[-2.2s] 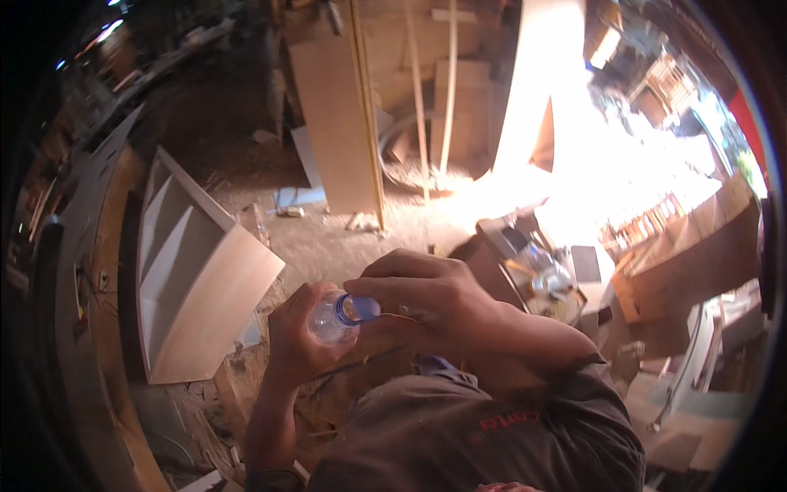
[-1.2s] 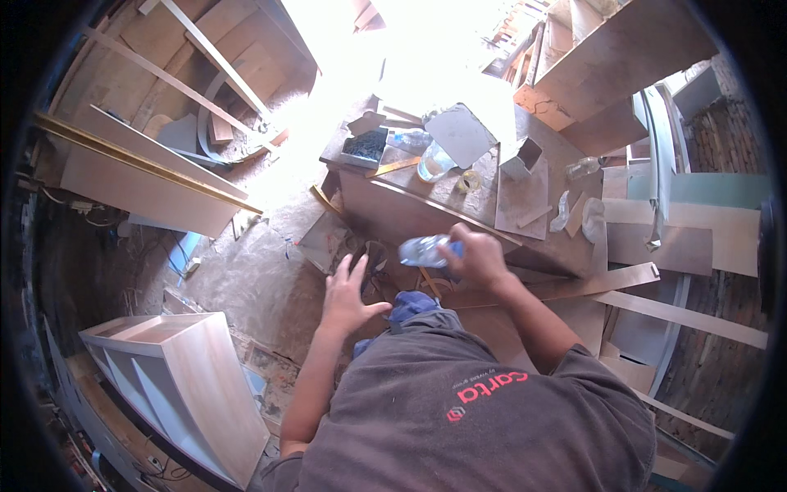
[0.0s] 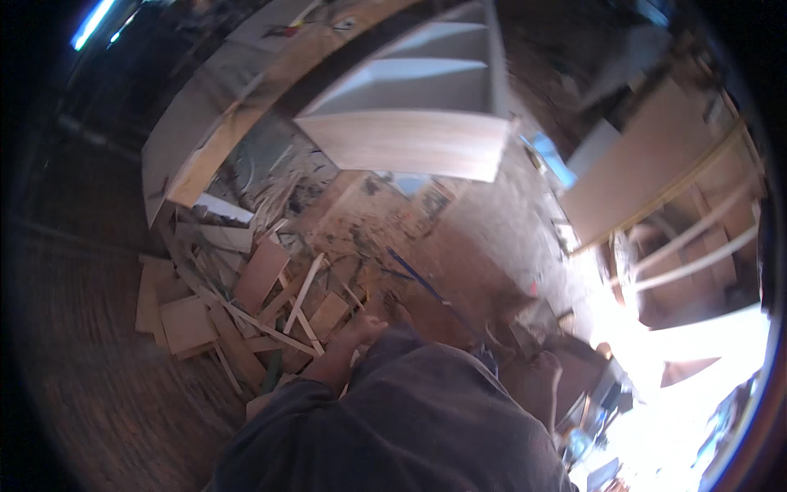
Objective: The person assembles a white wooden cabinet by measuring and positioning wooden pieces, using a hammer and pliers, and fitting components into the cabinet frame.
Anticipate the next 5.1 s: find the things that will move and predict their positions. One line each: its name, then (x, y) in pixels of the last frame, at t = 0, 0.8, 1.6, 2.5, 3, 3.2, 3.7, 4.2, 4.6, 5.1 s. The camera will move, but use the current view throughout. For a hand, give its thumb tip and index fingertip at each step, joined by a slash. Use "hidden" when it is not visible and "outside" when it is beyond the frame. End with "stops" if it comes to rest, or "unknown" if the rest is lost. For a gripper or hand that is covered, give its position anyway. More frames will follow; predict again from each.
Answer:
yellow tape measure: hidden hidden hidden hidden (302, 27) (302, 27) (261, 55) (216, 94) (210, 105) (257, 51)
long wooden saw fence: hidden (211, 94) (211, 94) (211, 94) (211, 94) (211, 94) (211, 94) (211, 94) (211, 94) (234, 108)
left hand: (385, 324)/(376, 321) (294, 284)/(297, 288) (227, 237)/(228, 241) (204, 197)/(209, 201) (202, 197)/(202, 203) (203, 200)/(201, 205) (207, 188)/(205, 192) (210, 110)/(215, 111) (205, 115)/(208, 119) (208, 167)/(212, 178)
right hand: (529, 361)/(526, 362) (470, 220)/(471, 227) (288, 110)/(291, 109) (322, 24)/(326, 24) (328, 2)/(331, 1) (304, 11)/(305, 8) (300, 26)/(303, 20) (215, 98)/(213, 100) (210, 109)/(210, 111) (255, 55)/(260, 53)

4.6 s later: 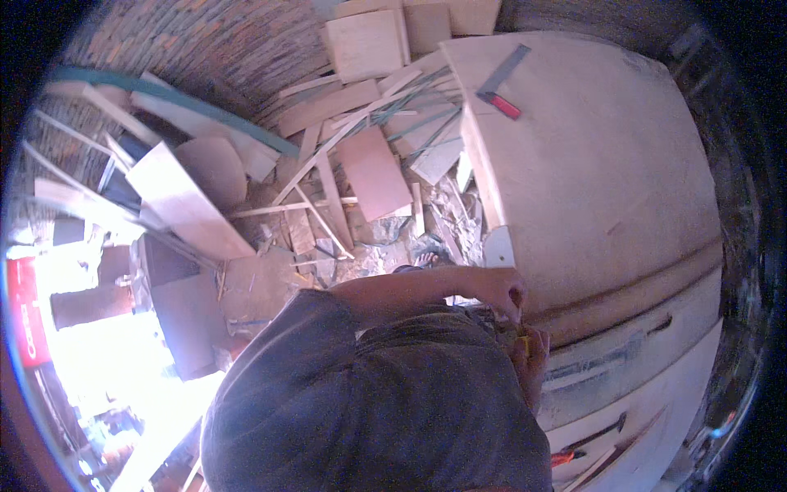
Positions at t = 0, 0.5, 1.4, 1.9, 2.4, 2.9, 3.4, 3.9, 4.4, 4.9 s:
yellow tape measure: (525, 344) (591, 416) (644, 351) (645, 352) (644, 353) (642, 355) (647, 356) (646, 356) (646, 358) (602, 394)
long wooden saw fence: (633, 296) (592, 293) (585, 288) (582, 299) (580, 302) (581, 300) stops
left hand: (515, 322)/(513, 314) (481, 225)/(462, 219) (475, 241)/(462, 232) (479, 254)/(465, 244) (477, 259)/(460, 244) (479, 254)/(459, 240) (456, 258)/(456, 234) (468, 262)/(462, 237) (483, 265)/(475, 246) (481, 266)/(473, 245)
right hand: (518, 337)/(525, 328) (588, 409)/(586, 412) (641, 341)/(639, 344) (640, 344)/(639, 346) (642, 346)/(640, 348) (638, 348)/(639, 346) (644, 347)/(643, 347) (643, 348)/(641, 349) (638, 349)/(641, 347) (590, 378)/(599, 382)

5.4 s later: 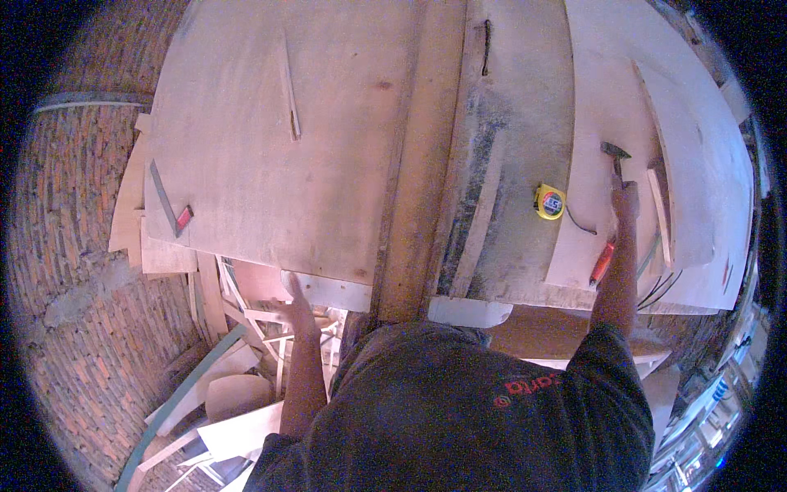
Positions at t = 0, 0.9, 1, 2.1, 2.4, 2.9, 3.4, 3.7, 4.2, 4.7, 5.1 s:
hammer: (617, 172) (448, 161) (455, 155) outside outside outside (385, 26) (385, 26) hidden hidden hidden
long wooden saw fence: (425, 154) (434, 166) (434, 166) (426, 133) (425, 135) (449, 110) (469, 90) (469, 90) hidden hidden hidden
left hand: (295, 278)/(276, 289) (435, 190)/(385, 137) (435, 190)/(385, 137) (426, 190)/(380, 137) (426, 191)/(377, 138) unknown
right hand: (610, 176)/(622, 184) (481, 197)/(468, 165) (484, 195)/(472, 162) (471, 35)/(473, 6) (463, 32)/(467, 6) (467, 37)/(473, 12) (408, 47)/(406, 33) (288, 371)/(321, 352) outside outside outside

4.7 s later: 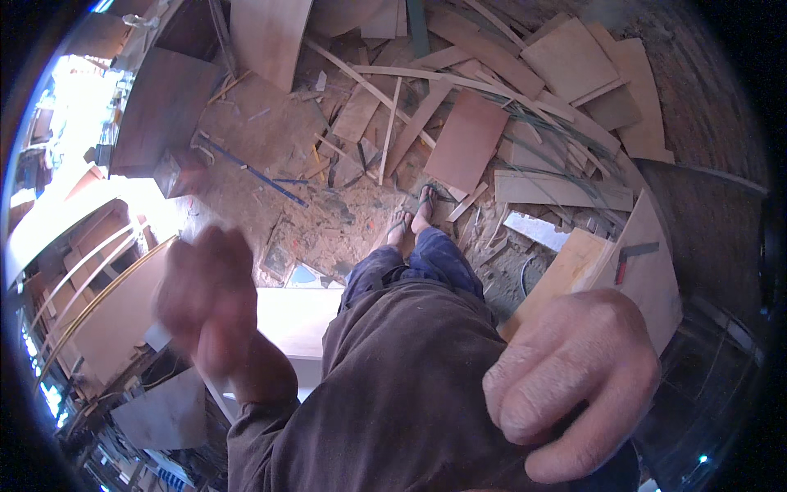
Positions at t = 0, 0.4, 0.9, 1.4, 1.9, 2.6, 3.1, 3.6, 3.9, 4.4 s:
narrow plywood strip: (390, 129) (390, 129) (390, 129) (390, 129) (390, 129) (390, 129) (388, 120) (393, 105) (444, 78) (451, 111)
left hand: (230, 297)/(229, 279) outside unknown
right hand: (542, 472)/(558, 448) (650, 277)/(646, 262) outside/(450, 46) unknown

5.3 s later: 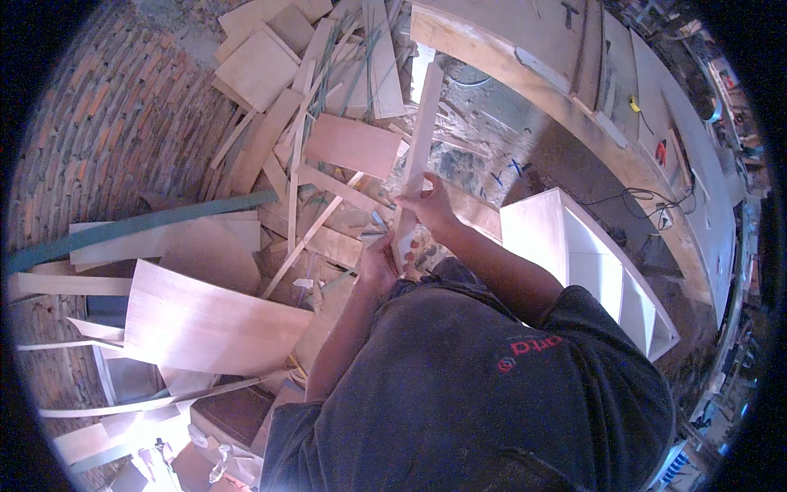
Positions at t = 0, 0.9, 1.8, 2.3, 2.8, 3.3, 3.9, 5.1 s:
narrow plywood strip: (417, 166) (520, 231) (582, 245) (602, 338) (579, 341) (596, 302) (603, 295) outside
left hand: (389, 233)/(407, 232) (486, 296)/(485, 288) (450, 264)/(441, 251) (392, 248)/(386, 240) (486, 223)/(478, 220) (441, 242)/(431, 238) (468, 241)/(458, 239) (385, 152)/(379, 155)
right hand: (397, 202)/(420, 173) (506, 233)/(505, 217) (539, 248)/(543, 244) (571, 330)/(571, 329) (556, 351)/(553, 347) (580, 321)/(580, 321) (585, 312)/(586, 314) (521, 35)/(516, 26)

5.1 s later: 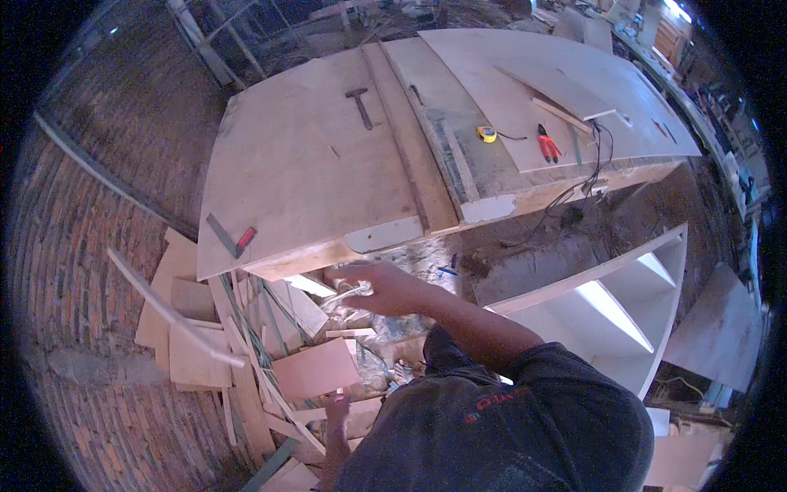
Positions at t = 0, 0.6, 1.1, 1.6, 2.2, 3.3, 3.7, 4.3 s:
yellow tape measure: (487, 133) (487, 133) (489, 157) (383, 181) stops
large pale plywood sheet: (559, 92) (559, 92) (559, 92) (559, 92) (559, 92) (579, 99) (570, 111) (572, 117)
left hand: (349, 395)/(347, 398) (364, 281)/(361, 284) (389, 239)/(386, 242) (390, 231)/(385, 234) (475, 165)/(468, 164) (490, 112)/(482, 118) (500, 121)/(485, 121) (528, 123)/(515, 128)
right hand: (341, 305)/(332, 282) (506, 163)/(513, 146) (481, 162)/(483, 155) (400, 186)/(399, 178) (573, 187)/(573, 188) (578, 180)/(571, 186) (583, 194)/(580, 198) (618, 187)/(619, 193)

